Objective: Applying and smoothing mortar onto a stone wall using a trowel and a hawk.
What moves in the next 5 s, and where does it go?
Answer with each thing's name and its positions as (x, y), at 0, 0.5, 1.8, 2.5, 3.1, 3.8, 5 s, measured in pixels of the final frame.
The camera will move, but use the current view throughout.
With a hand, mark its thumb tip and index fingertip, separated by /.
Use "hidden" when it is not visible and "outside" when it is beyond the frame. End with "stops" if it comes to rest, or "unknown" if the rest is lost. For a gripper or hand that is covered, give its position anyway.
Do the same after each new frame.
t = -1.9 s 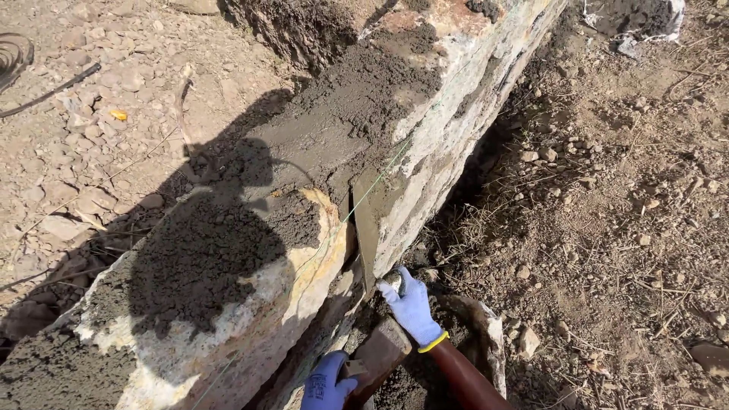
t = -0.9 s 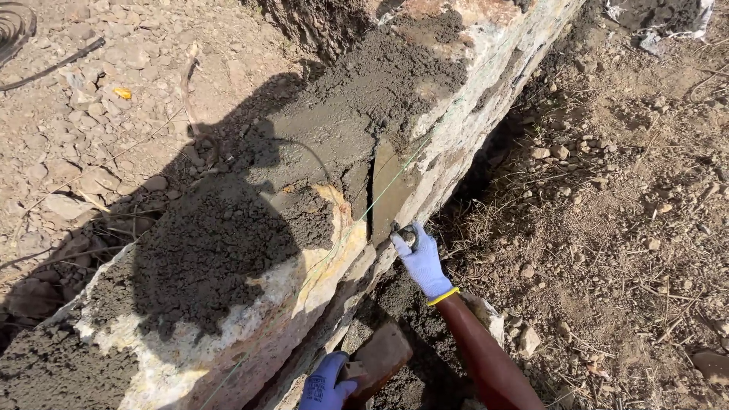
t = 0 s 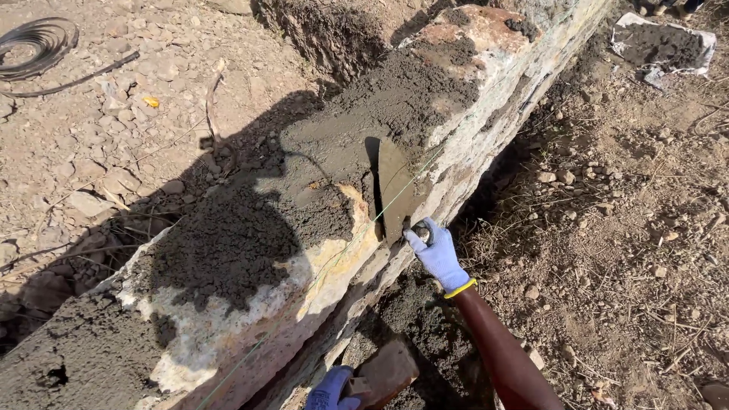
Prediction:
metal masonry trowel: (395, 194) (402, 262) (402, 223) (401, 234) (420, 260) (460, 293) (505, 343)
wooden hawk float: (385, 374) (378, 360) (371, 353) (373, 346) (376, 349) (386, 345) (417, 308)
left hand: (363, 399)/(357, 371) (353, 381)/(350, 358) (347, 382)/(341, 354) (346, 379)/(340, 351) (349, 377)/(345, 349) (359, 362)/(361, 336) (412, 324)/(389, 295)
right hand: (405, 234)/(422, 216) (414, 290)/(431, 277) (402, 261)/(416, 254) (412, 270)/(422, 278) (444, 296)/(456, 298) (484, 332)/(493, 333) (521, 384)/(540, 397)

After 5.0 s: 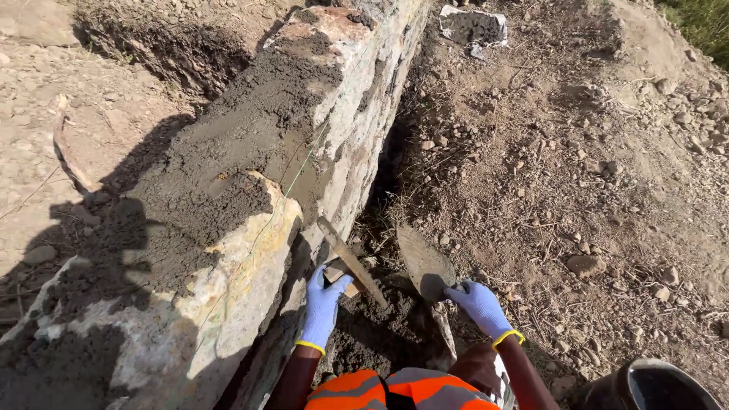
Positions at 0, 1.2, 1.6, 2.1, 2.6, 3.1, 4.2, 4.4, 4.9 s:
metal masonry trowel: (426, 266) (372, 168) (327, 158) (314, 82) (318, 51) (309, 69) (300, 65) (287, 87) (202, 192)
wooden hawk float: (351, 264) (350, 276) (335, 291) (339, 291) (339, 294) (337, 295) (356, 300) (359, 298) (364, 300)
left hand: (351, 276)/(324, 264) (350, 300)/(337, 283) (335, 312)/(327, 294) (326, 329)/(322, 294) (339, 315)/(316, 299) (329, 325)/(313, 305) (350, 324)/(343, 301) (345, 337)/(329, 318) (343, 339)/(329, 323)
right hand: (445, 291)/(461, 295) (435, 198)/(435, 177) (385, 142)/(380, 125) (370, 97)/(381, 84) (352, 52)/(369, 68) (349, 60)/(377, 70) (330, 64)/(354, 82) (315, 84)/(348, 99) (255, 179)/(286, 178)

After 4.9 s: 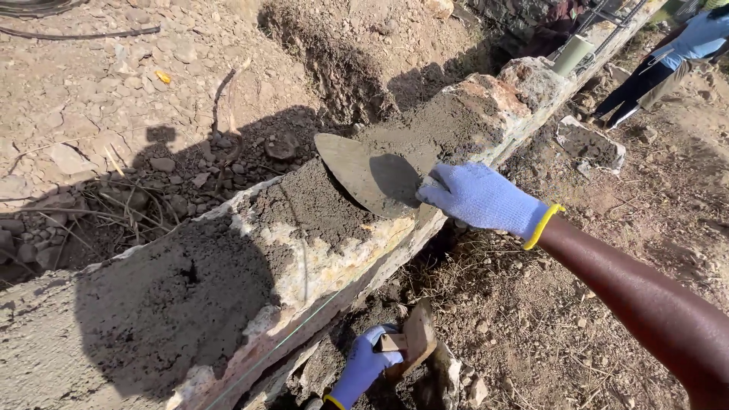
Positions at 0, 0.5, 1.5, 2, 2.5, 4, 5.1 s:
metal masonry trowel: (374, 179) (394, 162) (378, 197) (366, 211) (369, 215) (540, 112) (516, 111)
wooden hawk float: (417, 338) (416, 337) (422, 340) (429, 346) (418, 339) (394, 331) (408, 327)
left hand: (384, 364)/(374, 342) (381, 361)/(373, 331) (398, 359)/(399, 341) (411, 361)/(412, 346) (387, 360)/(370, 341) (377, 354)/(372, 326) (388, 350)/(384, 324)
right hand: (420, 189)/(443, 200) (435, 170)/(441, 191) (428, 217)/(443, 241) (439, 238)/(442, 253) (432, 249)/(452, 233) (559, 122)/(572, 126) (546, 134)/(559, 150)

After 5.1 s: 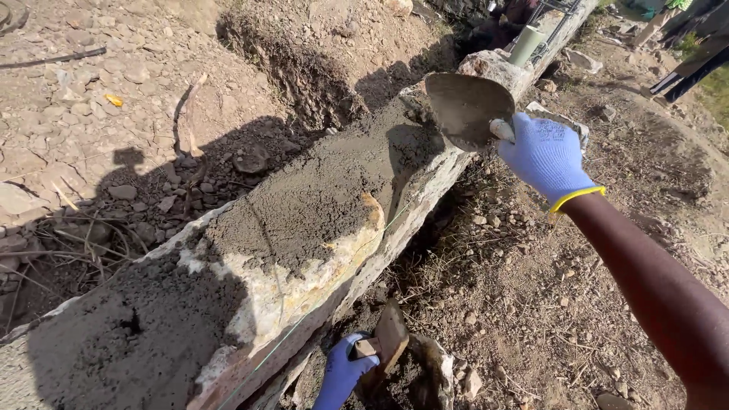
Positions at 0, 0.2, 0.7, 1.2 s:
metal masonry trowel: (469, 110) (443, 120) (441, 133) (454, 123)
right hand: (500, 131)/(515, 146) (491, 127)/(495, 122) (480, 148)/(495, 161) (495, 130)/(500, 145)

